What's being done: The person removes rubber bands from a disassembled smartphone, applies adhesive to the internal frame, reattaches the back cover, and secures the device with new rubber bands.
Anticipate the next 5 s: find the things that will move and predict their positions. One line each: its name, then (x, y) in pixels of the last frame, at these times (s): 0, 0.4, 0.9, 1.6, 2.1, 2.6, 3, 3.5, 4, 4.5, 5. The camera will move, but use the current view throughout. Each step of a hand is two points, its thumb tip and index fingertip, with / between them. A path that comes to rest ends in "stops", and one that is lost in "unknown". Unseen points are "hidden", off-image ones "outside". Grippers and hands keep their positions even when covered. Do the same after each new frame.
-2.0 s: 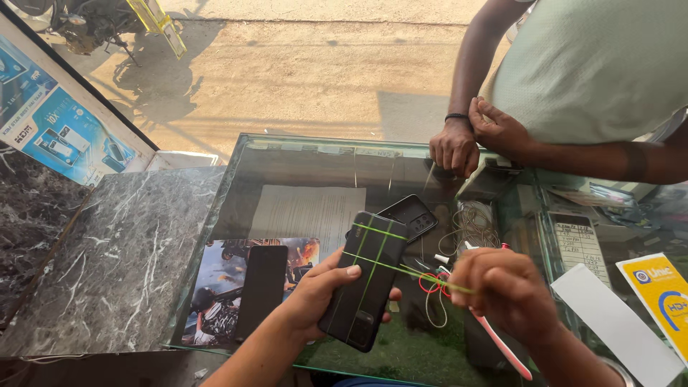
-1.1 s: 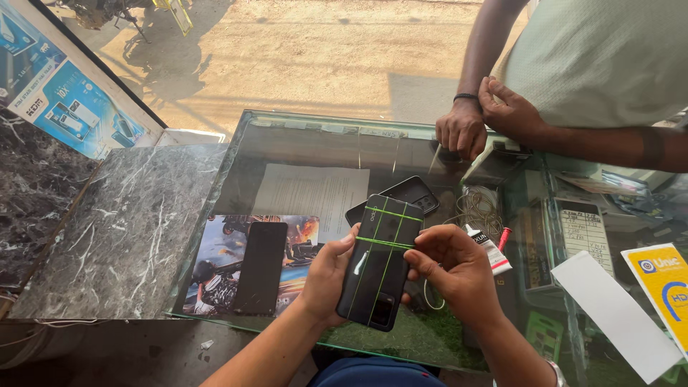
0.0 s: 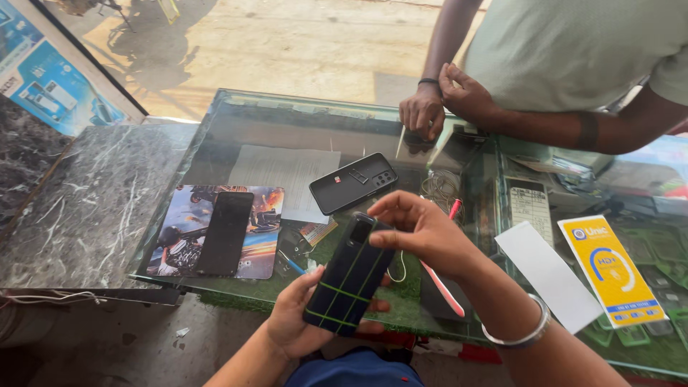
dark smartphone: (348, 273) (318, 257) (319, 248) (338, 251) (333, 279) (340, 276) (343, 301) (347, 321) (334, 269) (327, 268) (313, 273)
green rubber band: (343, 290) (317, 272) (318, 263) (337, 269) (324, 296) (330, 304) (330, 300) (329, 295) (329, 290) (327, 284) (311, 289)
red rubber band: hidden (386, 227) (370, 233) (367, 224) (364, 217) (381, 274) (372, 291) (361, 313) (344, 246) (335, 240) (314, 247)
left hand: (315, 259)/(368, 250) (293, 250)/(334, 232) (302, 247)/(338, 225) (321, 253)/(342, 224) (319, 278)/(342, 244) (321, 287)/(347, 253) (325, 319)/(349, 290) (336, 325)/(355, 307) (316, 267)/(335, 237) (309, 263)/(334, 233) (296, 248)/(332, 233)
right hand: (387, 238)/(382, 221) (388, 238)/(387, 225) (379, 229)/(373, 231) (376, 241)/(368, 246) (425, 235)/(386, 225) (463, 289)/(441, 273) (378, 313)/(354, 283) (344, 271)/(361, 292) (389, 254)/(392, 239) (378, 259)/(380, 246) (413, 236)/(424, 232)

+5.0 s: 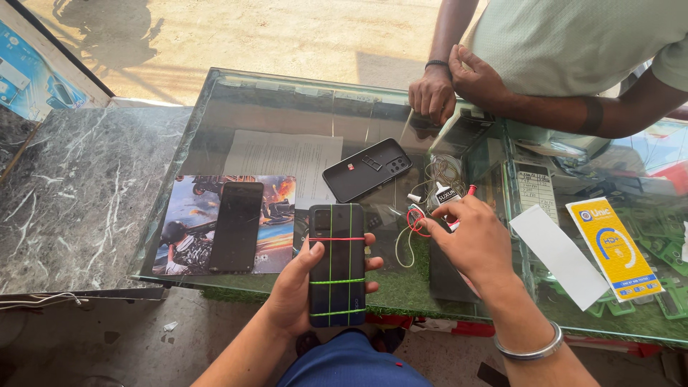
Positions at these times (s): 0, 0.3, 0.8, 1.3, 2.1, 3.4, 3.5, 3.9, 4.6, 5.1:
dark smartphone: (337, 266) (350, 268) (364, 274) (338, 295) (364, 295) (341, 295) (341, 289) (323, 241) (349, 250) (350, 276)
green rubber band: (337, 282) (350, 285) (360, 294) (326, 310) hidden (333, 313) (334, 304) (325, 253) (357, 266) (354, 295)
red rubber band: (337, 239) (355, 242) (369, 251) (360, 283) hidden (353, 269) (352, 261) (317, 215) (348, 222) (354, 248)
red rubber band: (415, 218) (422, 224) (404, 240) (397, 238) (374, 286) (364, 246) (362, 238) (312, 194) (346, 199) (358, 224)
red rubber band: hidden hidden hidden (413, 232) (413, 232) (413, 232) (413, 232) (411, 231) (383, 247) (390, 281)
left hand: (321, 241)/(351, 223) (335, 237)/(366, 222) (350, 248)/(378, 235) (345, 276)/(368, 246) (353, 319)/(368, 290) (334, 262)/(365, 251) (333, 254)/(365, 246) (289, 224)/(336, 208) (353, 257)/(363, 232) (343, 272)/(363, 254)
right hand: (427, 222)/(436, 219) (429, 222)/(434, 220) (405, 241)/(408, 244) (435, 267)/(403, 257) (405, 304)/(371, 278) (396, 258)/(403, 251) (400, 248)/(405, 239) (417, 240)/(418, 230) (404, 236)/(394, 244) (433, 238)/(415, 214)

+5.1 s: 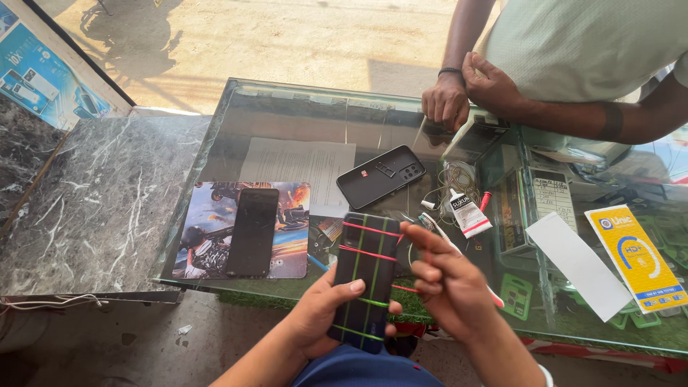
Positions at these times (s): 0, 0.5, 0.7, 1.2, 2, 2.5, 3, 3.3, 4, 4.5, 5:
dark smartphone: (363, 282) (386, 277) (378, 268) (370, 250) (368, 246) (369, 253) (351, 239) (350, 246) (350, 248) (344, 237) (344, 234)
green rubber band: (368, 301) (380, 294) (385, 292) (382, 265) (381, 261) (381, 264) (363, 245) (363, 252) (365, 255) (356, 240) (356, 237)
red rubber band: (368, 254) (386, 267) (379, 260) (365, 227) (361, 224) (353, 235) (327, 228) (327, 232) (329, 234) (321, 227) (320, 226)
red rubber band: (372, 230) (393, 247) (382, 240) (358, 204) (347, 209) (338, 220) (307, 220) (309, 223) (310, 225) (302, 222) (301, 221)
red rubber band: (404, 287) (401, 247) (388, 273) (373, 242) (366, 241) (365, 248) (349, 236) (350, 242) (352, 244) (345, 234) (345, 231)
left hand: (357, 278)/(376, 260) (380, 282)/(386, 269) (376, 274)/(381, 264) (355, 260)/(364, 224) (353, 228)/(345, 197) (360, 255)/(333, 209) (339, 249)/(304, 211) (337, 251)/(305, 213) (340, 255)/(307, 215) (331, 243)/(298, 214) (330, 241)/(296, 213)
right hand: (447, 244)/(429, 221) (388, 298)/(387, 235) (370, 321)/(363, 266) (391, 267)/(383, 257) (386, 262)/(386, 254) (388, 273)/(394, 244) (393, 278)/(400, 239) (409, 266)/(405, 251) (404, 260)/(406, 245) (389, 278)/(397, 267) (390, 276)/(395, 265)

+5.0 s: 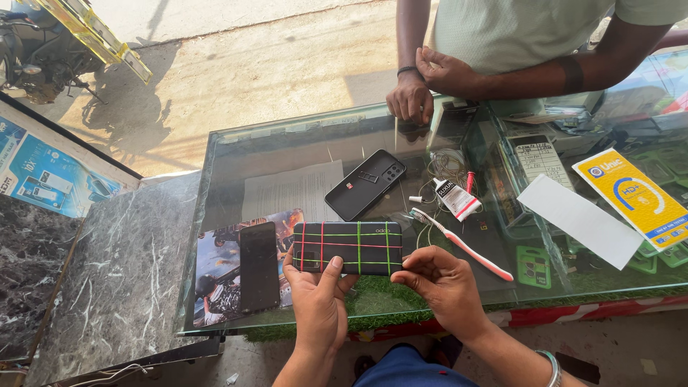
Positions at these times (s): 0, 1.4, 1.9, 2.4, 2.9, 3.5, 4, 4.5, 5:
dark smartphone: (347, 248) (387, 269) (384, 265) (379, 256) (411, 240) (391, 254) (394, 256) (377, 258) (368, 249)
green rubber band: (359, 248) (393, 282) (390, 279) (385, 270) (415, 256) (397, 271) (399, 276) (389, 268) hidden
red rubber band: (323, 246) (374, 257) (375, 251) (371, 237) (397, 217) (385, 234) (389, 240) (362, 240) (371, 256)
red rubber band: (303, 246) (364, 243) (364, 235) (353, 225) (386, 197) (377, 212) (381, 217) (351, 223) (382, 236)
red rubber band: (346, 245) (391, 267) (388, 266) (379, 254) (412, 242) (392, 255) (395, 255) (376, 254) (374, 243)
left hand: (335, 259)/(299, 240) (382, 264)/(364, 225) (374, 258)/(352, 217) (366, 247)/(343, 213) (355, 238)/(345, 208) (366, 251)/(347, 210) (399, 282)/(346, 220) (379, 273)/(336, 235) (379, 277)/(350, 215)
right hand: (402, 277)/(404, 266) (381, 233)/(372, 215) (388, 244)/(375, 211) (394, 268)/(388, 232) (445, 236)/(374, 243) (416, 271)/(397, 256) (415, 269)/(402, 258) (390, 305)/(389, 253) (382, 185)/(379, 173)

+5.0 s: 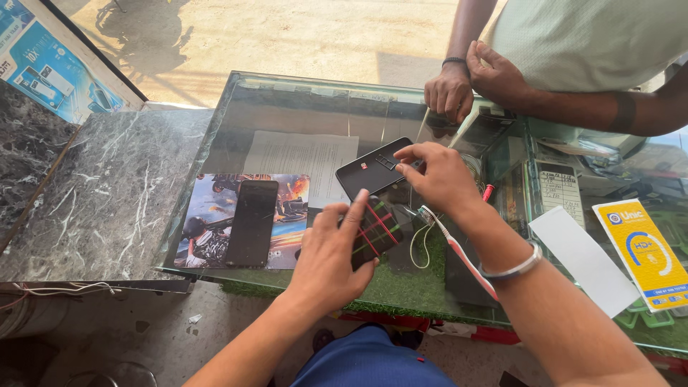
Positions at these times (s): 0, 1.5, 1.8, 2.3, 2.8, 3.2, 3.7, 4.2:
red rubber band: (368, 241) (392, 229) stops
red rubber band: (383, 224) (406, 232) (406, 232) (406, 232) hidden hidden hidden hidden
black SIM tray: (386, 162) (394, 196) (396, 195) (396, 193) (390, 211) stops
small red SIM card: (363, 166) hidden hidden (334, 169) (379, 206) (380, 211) stops
left hand: (368, 263)/(356, 194) (356, 168)/(355, 164) (360, 165)/(355, 163) (357, 167)/(359, 155) (368, 205)/(373, 201) (369, 211)/(377, 209) (368, 214)/(376, 212) (365, 214)/(371, 214)
right hand: (394, 173)/(394, 160) (393, 208)/(386, 195) (393, 206)/(388, 196) (395, 203)/(389, 192) (400, 217)/(396, 209) stops

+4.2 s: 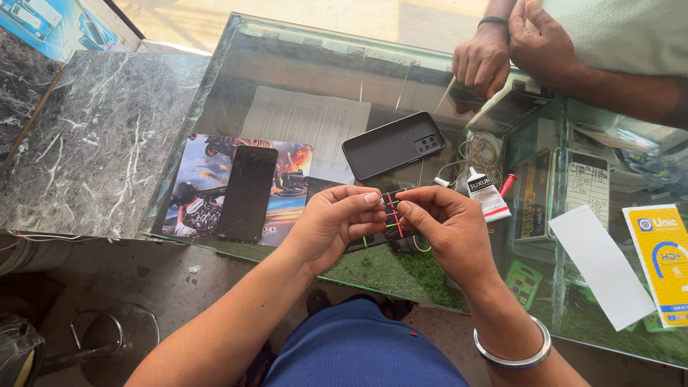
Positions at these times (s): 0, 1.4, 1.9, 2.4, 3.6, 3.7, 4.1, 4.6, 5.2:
dark smartphone: (373, 225) (373, 225) (373, 225) (373, 225) (373, 225) (373, 225) (379, 218) (391, 226) (390, 226)
green rubber band: (364, 241) (364, 241) (364, 241) (364, 241) (364, 241) (364, 241) (359, 219) hidden hidden
red rubber band: hidden hidden hidden hidden hidden hidden (409, 211) (419, 224) (421, 223)
red rubber band: (378, 223) (378, 223) (378, 223) (378, 223) (378, 223) (378, 223) (382, 218) (392, 229) (391, 229)
black SIM tray: (391, 200) (390, 201) (392, 206) (387, 202) (389, 201) (396, 198) (436, 199) (434, 203) (417, 200)
small red SIM card: (382, 197) (374, 202) (387, 207) (385, 199) (387, 197) (394, 195) (438, 196) (433, 202) (418, 197)
left hand: (368, 196)/(375, 196) (367, 204)/(370, 197) (375, 207)/(377, 204) (375, 201)/(373, 198) (378, 201)/(375, 186) (378, 208)/(368, 182) (371, 251)/(364, 191) (372, 248)/(373, 218) (373, 247)/(376, 214)
right hand: (405, 207)/(399, 198) (403, 208)/(396, 200) (403, 205)/(398, 197) (394, 212)/(392, 203) (402, 208)/(398, 199) (412, 205)/(407, 196) (452, 199)/(446, 195) (447, 201)/(439, 193) (424, 193)/(411, 181)

